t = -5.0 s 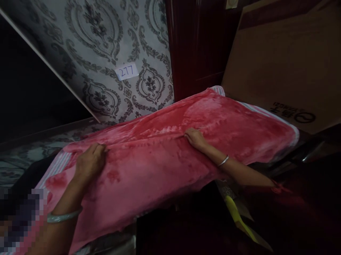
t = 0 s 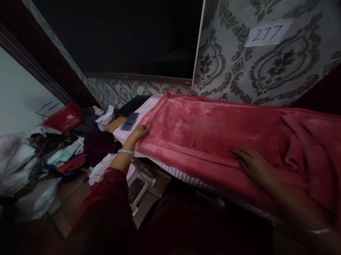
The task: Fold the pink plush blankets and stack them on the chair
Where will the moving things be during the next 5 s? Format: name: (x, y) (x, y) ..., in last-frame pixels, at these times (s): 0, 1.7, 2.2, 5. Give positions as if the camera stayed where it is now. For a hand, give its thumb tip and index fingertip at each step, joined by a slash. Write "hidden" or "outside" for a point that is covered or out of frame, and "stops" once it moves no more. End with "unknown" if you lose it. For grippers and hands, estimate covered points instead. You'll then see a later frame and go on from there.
pink plush blanket: (256, 142) (235, 141) (235, 138) (241, 135)
right hand: (238, 156)/(230, 151) (257, 160)/(239, 149) outside outside

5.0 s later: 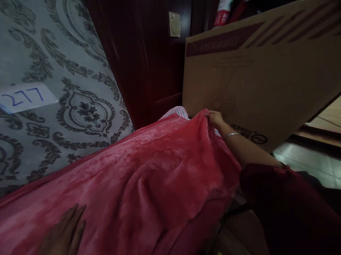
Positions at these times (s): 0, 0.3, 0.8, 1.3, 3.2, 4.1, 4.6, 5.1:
pink plush blanket: (128, 191) (130, 190) (163, 204) (153, 223) (180, 169) (176, 166) (177, 165) (166, 153)
right hand: (203, 112)/(203, 113) (215, 91)/(212, 91) (186, 105)/(183, 105) (211, 149)/(207, 146) (234, 141)/(237, 145) (236, 129)/(237, 129) (235, 134)/(235, 134) (235, 133)/(233, 133)

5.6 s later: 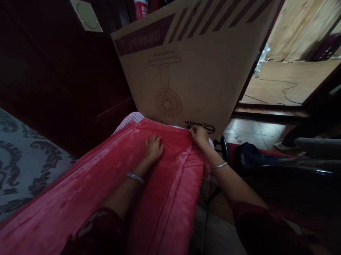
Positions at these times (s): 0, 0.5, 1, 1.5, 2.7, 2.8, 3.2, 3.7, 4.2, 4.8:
pink plush blanket: (112, 188) (135, 190) (144, 184) (145, 189) outside outside outside outside outside outside
left hand: (161, 144)/(161, 137) (141, 130)/(139, 130) (141, 123)/(140, 124) (142, 125)/(138, 121) outside outside (150, 232)/(154, 214) (160, 251)/(166, 222) unknown

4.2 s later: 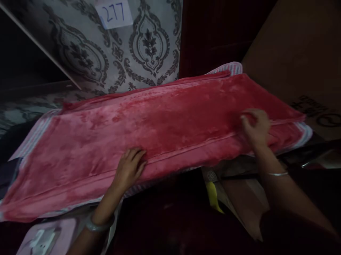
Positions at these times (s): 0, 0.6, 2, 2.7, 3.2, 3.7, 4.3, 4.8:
pink plush blanket: (157, 131) (150, 137) (142, 139) (139, 130) (149, 128) (154, 127) (161, 119) (177, 119)
left hand: (145, 160)/(146, 151) (140, 158)/(145, 153) (94, 165)/(97, 158) (102, 154)/(102, 143) (136, 129)/(139, 122) (162, 91)/(158, 95) (164, 88)/(160, 94) (197, 81)/(192, 85)
right hand: (245, 117)/(243, 116) (185, 144)/(181, 141) unknown

